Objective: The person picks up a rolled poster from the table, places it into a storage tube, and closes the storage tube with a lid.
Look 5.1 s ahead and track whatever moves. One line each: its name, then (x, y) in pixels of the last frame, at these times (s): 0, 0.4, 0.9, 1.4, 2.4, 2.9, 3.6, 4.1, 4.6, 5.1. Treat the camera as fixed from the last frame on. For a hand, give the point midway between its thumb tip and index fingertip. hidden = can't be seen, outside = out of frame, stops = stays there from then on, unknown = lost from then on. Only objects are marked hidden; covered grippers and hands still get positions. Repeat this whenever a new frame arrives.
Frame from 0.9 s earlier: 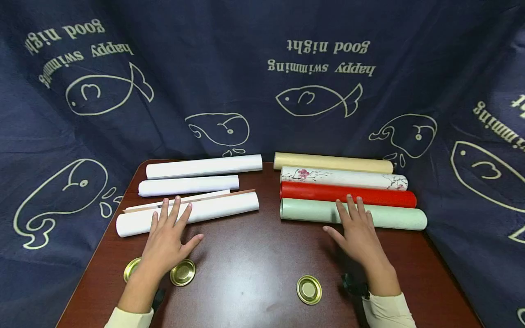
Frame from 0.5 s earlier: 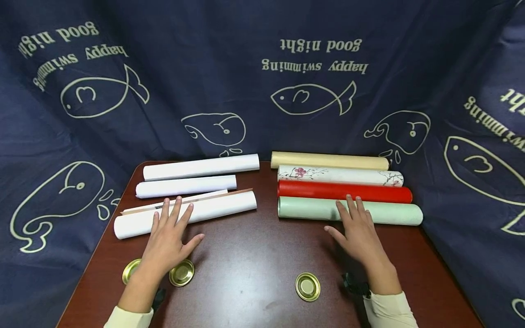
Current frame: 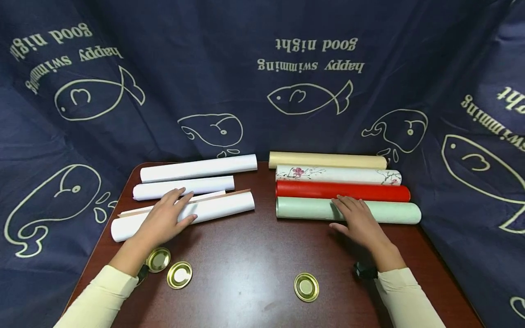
light green storage tube: (348, 210) (348, 210) (348, 212) (347, 213) (348, 221) (344, 227) (344, 231) (339, 232) (337, 236) (329, 241)
thick white rolled poster: (183, 216) (183, 216) (182, 219) (183, 224) (183, 222) (184, 225) (186, 232) (197, 235) (208, 238) (219, 241)
left hand: (198, 206) (195, 208) (193, 213) (194, 221) (194, 224) (195, 228) (199, 235) (210, 238) (222, 241) (235, 245)
right hand: (337, 213) (334, 213) (330, 212) (329, 212) (327, 219) (325, 228) (327, 233) (323, 234) (317, 238) (307, 244)

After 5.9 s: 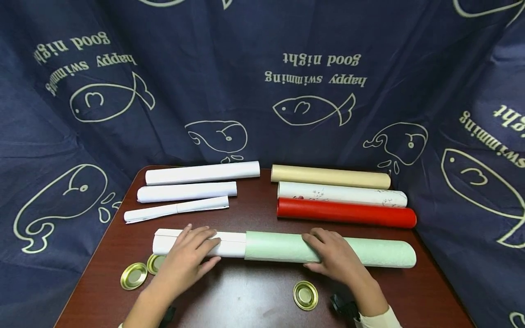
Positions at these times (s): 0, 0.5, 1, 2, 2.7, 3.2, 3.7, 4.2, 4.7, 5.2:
light green storage tube: (331, 250) (336, 251) (337, 251) (329, 249) (324, 248) (327, 250) (330, 249) (344, 241) (346, 239) (348, 240)
thick white rolled poster: (236, 245) (242, 244) (247, 246) (233, 244) (240, 244) hidden hidden hidden hidden hidden
left hand: (225, 250) (189, 243) (198, 244) (231, 244) (246, 246) (250, 250) (252, 251) (267, 259) (303, 296) (313, 307)
right hand: (308, 252) (314, 252) (315, 254) (308, 252) (304, 251) (306, 252) (310, 249) (324, 238) (327, 235) (330, 235)

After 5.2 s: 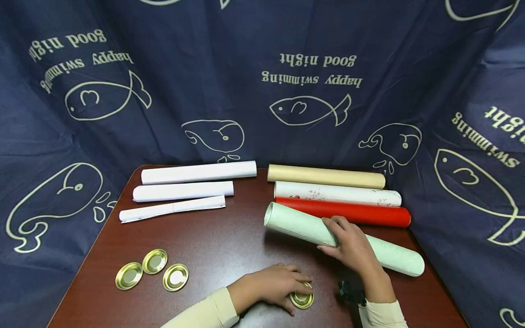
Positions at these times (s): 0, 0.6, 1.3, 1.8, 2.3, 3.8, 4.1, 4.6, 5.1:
light green storage tube: (344, 239) (342, 241) (332, 244) (323, 248) (321, 248) (343, 234) (348, 232) (347, 232) (349, 237)
gold metal lid: (302, 294) (275, 283) (238, 247) (235, 238) (241, 243) (269, 227) (275, 225) (275, 227) (275, 232)
left hand: (309, 305) (286, 286) (242, 245) (239, 238) (245, 242) (234, 254) (223, 253) (215, 255) (205, 250)
right hand: (326, 234) (323, 236) (314, 241) (306, 249) (304, 251) (324, 235) (328, 231) (330, 230) (336, 221)

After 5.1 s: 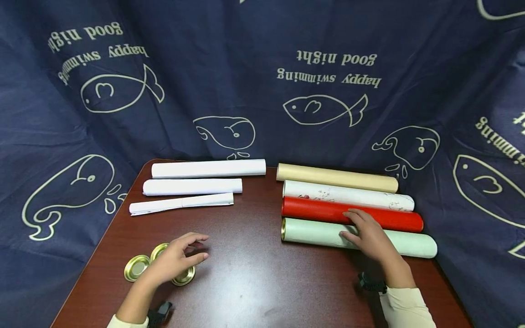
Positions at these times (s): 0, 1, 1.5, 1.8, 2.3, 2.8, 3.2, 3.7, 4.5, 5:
red storage tube: (353, 214) (352, 214) (352, 214) (352, 212) (351, 210) (351, 210) (350, 208) (354, 205) (369, 242) (356, 251)
thin white rolled poster: (181, 202) (181, 202) (181, 202) (181, 202) (181, 202) (182, 206) (183, 208) (192, 209) (196, 235) (203, 243)
left hand: (213, 247) (204, 250) (198, 227) (202, 210) (193, 202) (192, 204) (195, 207) (200, 209) (204, 237) (209, 246)
right hand: (347, 224) (333, 210) (331, 210) (330, 209) (328, 208) (327, 209) (328, 207) (328, 205) (337, 236) (329, 248)

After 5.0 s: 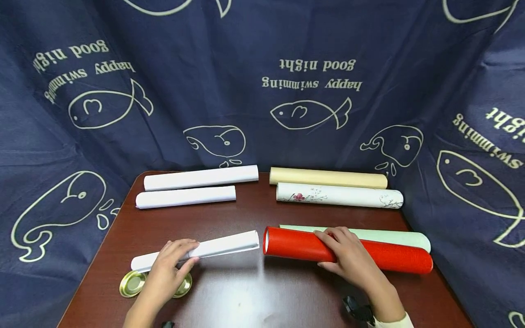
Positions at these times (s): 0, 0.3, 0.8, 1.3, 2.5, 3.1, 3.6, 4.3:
red storage tube: (348, 251) (342, 252) (331, 253) (328, 255) (326, 254) (326, 253) (327, 250) (321, 249)
thin white rolled poster: (195, 251) (201, 253) (213, 257) (231, 255) (226, 253) (226, 250) (228, 247) (234, 247)
left hand: (203, 254) (211, 254) (227, 257) (247, 257) (200, 253) (199, 252) (205, 251) (232, 249)
right hand: (321, 249) (317, 251) (309, 255) (305, 256) (303, 255) (302, 254) (302, 251) (297, 251)

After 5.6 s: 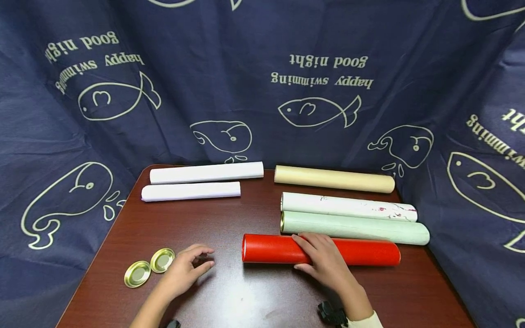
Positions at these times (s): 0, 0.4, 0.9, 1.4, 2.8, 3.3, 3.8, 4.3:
gold metal lid: (184, 277) (184, 277) (186, 275) (198, 270) (239, 252) stops
left hand: (219, 259) (207, 268) (201, 278) (211, 271) (249, 248) (244, 251) stops

